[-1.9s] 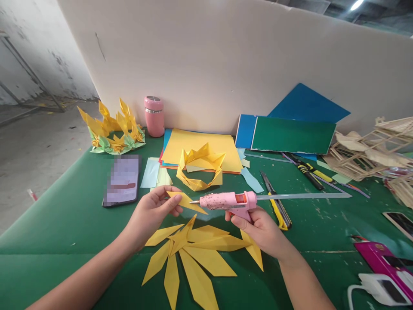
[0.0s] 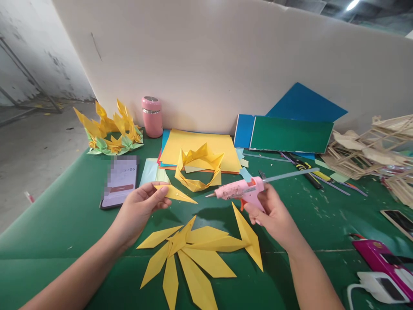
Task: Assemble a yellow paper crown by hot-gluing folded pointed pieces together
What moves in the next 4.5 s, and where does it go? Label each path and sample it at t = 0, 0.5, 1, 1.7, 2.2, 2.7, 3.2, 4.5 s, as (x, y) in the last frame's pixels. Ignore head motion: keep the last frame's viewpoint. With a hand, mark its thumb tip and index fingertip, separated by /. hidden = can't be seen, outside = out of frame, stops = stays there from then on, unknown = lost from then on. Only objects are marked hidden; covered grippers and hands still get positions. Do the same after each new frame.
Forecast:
pink hot glue gun: (244, 190) (258, 185) (250, 192) (255, 204) stops
yellow paper crown ring: (199, 169) (199, 169) (199, 169) (199, 169) (199, 169) (189, 173) (192, 181) (189, 182)
small folded yellow paper point: (176, 194) (177, 196) (182, 202) (193, 198) (197, 193) (200, 193) (208, 164) (195, 177)
left hand: (173, 186)/(171, 188) (175, 189)/(172, 189) (182, 194)/(170, 194) (177, 191)/(179, 199) (173, 187)/(179, 183) (175, 187)/(179, 186) (183, 191)/(183, 191) (185, 193)/(183, 189)
right hand: (245, 201)/(245, 185) (262, 191)/(260, 198) (243, 189)/(236, 189) (192, 188)/(193, 194) (198, 182)/(199, 187) (200, 182)/(201, 184) (214, 159)/(217, 162) (195, 178)/(200, 183)

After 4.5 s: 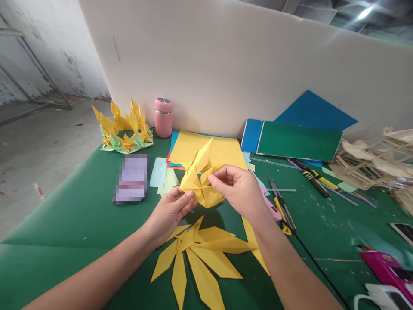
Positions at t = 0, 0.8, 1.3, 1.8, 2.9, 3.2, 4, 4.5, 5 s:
right hand: (208, 177)/(212, 182) (208, 176)/(212, 182) (208, 177)/(212, 180) (203, 180)/(209, 187) (201, 185)/(202, 185) (201, 190)/(198, 182) (205, 178)/(205, 180) (203, 182)/(215, 195) (201, 183)/(199, 183)

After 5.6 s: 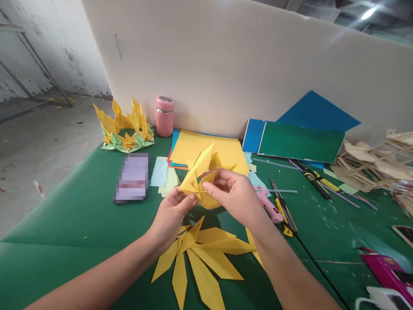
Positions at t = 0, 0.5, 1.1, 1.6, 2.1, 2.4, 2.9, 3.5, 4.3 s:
yellow paper crown ring: (206, 181) (206, 178) (207, 176) (204, 172) (215, 174) stops
small folded yellow paper point: (208, 179) (202, 179) (200, 172) hidden hidden hidden hidden hidden hidden
large folded yellow paper point: (228, 246) (228, 246) (228, 246) (228, 246) (228, 246) (228, 246) (226, 235) (220, 205) (203, 209)
left hand: (199, 193)/(195, 188) (196, 190)/(191, 186) (194, 188)/(190, 185) (187, 191)/(186, 181) (185, 194)/(186, 179) (200, 210)/(202, 212) (215, 240)/(223, 240) (220, 223)/(209, 223) (219, 219)/(213, 218)
right hand: (203, 185)/(198, 180) (203, 194)/(199, 163) (205, 189)/(203, 157) (207, 177)/(215, 147) (230, 208)/(224, 213) (232, 221)/(227, 224) (226, 228)/(227, 236) (218, 217)/(219, 216) (229, 207)/(231, 209)

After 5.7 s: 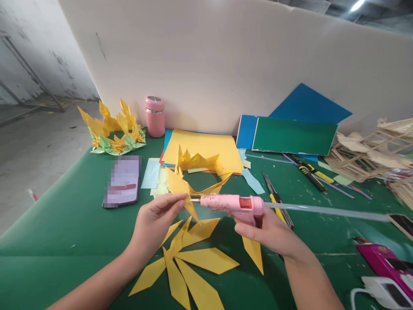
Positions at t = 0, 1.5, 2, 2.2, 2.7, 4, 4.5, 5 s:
pink hot glue gun: (237, 206) (232, 207) (233, 207) (233, 207) (237, 206) (263, 200) stops
yellow paper crown ring: (201, 172) (201, 172) (201, 172) (201, 172) (201, 172) (201, 172) (191, 175) (191, 174)
large folded yellow paper point: (181, 191) (181, 192) (175, 186) (172, 184) (168, 182) (186, 198) (193, 186) (190, 186)
left hand: (188, 202)/(188, 198) (187, 203)/(183, 184) (181, 196)/(174, 179) (177, 194)/(169, 176) (173, 190)/(164, 173) (190, 216)/(194, 200) (181, 200)/(174, 190) (172, 203)/(174, 189)
right hand: (232, 225)/(220, 210) (228, 218)/(218, 211) (229, 218)/(206, 206) (230, 216)/(207, 205) (231, 216)/(220, 210) (192, 197)/(190, 201) (193, 185)/(198, 189) (192, 184)/(195, 183)

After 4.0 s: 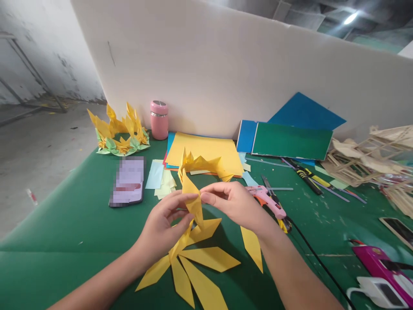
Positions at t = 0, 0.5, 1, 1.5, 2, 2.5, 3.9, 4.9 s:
yellow paper crown ring: (205, 170) (198, 175) (197, 175) (195, 173) (190, 181) (193, 184) (190, 184) (192, 180)
small folded yellow paper point: hidden hidden hidden hidden (178, 171) (182, 176) (183, 173) (187, 169)
large folded yellow paper point: (192, 197) (199, 186) (197, 186) (192, 189) (213, 181) (222, 158) (202, 171) (205, 169)
left hand: (196, 214)/(200, 199) (187, 199)/(180, 190) (177, 203)/(179, 189) (179, 201)/(181, 187) (182, 192)/(184, 183) (191, 200)/(190, 184) (190, 205)/(188, 181) (188, 201)/(184, 193)
right hand: (198, 196)/(195, 200) (199, 185)/(203, 189) (200, 184)/(201, 183) (195, 185)/(198, 186) (218, 174)/(216, 176) (224, 159)/(225, 165) (201, 174)/(204, 180) (204, 171)/(209, 179)

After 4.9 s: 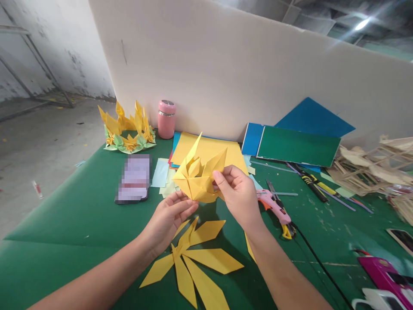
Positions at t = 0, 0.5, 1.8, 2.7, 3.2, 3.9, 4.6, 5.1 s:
small folded yellow paper point: (194, 168) (192, 169) (194, 172) (199, 177) (199, 179) (198, 181) (197, 182) (202, 178)
large folded yellow paper point: (214, 169) (213, 169) (216, 175) (221, 180) (222, 180) (220, 181) (220, 182) (226, 178)
left hand: (194, 201)/(191, 192) (193, 199)/(189, 196) (190, 200)/(188, 197) (202, 204)/(198, 189) (193, 191)/(197, 187) (193, 190)/(199, 181) (192, 191)/(198, 182) (191, 194)/(193, 189)
right hand: (213, 171)/(217, 179) (212, 172)/(215, 180) (203, 185)/(214, 169) (199, 186)/(198, 183) (199, 188)/(198, 185) (197, 190)/(198, 189) (197, 191)/(197, 191) (201, 188)/(201, 186)

